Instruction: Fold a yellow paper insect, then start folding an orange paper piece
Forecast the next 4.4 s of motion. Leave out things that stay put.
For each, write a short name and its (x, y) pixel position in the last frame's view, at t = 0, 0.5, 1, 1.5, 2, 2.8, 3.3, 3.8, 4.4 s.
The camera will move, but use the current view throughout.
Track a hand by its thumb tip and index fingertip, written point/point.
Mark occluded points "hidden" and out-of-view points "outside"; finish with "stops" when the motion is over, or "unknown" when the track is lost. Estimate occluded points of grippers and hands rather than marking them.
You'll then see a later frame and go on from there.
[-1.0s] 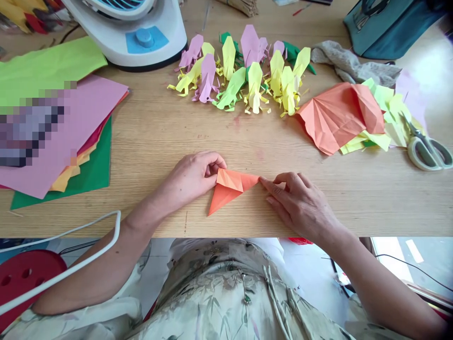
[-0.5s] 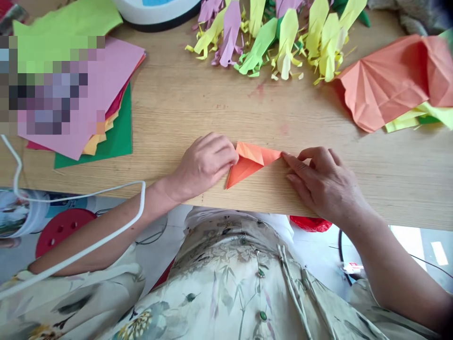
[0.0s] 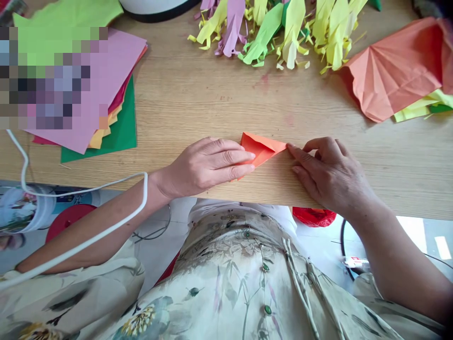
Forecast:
left hand: (237, 173)/(253, 175) (228, 174)/(239, 178) (226, 180)/(239, 180) (228, 181)/(237, 180) (241, 164)/(263, 143) (268, 170)/(278, 142) (274, 169)/(282, 139) (275, 167)/(277, 137) (275, 168)/(257, 136)

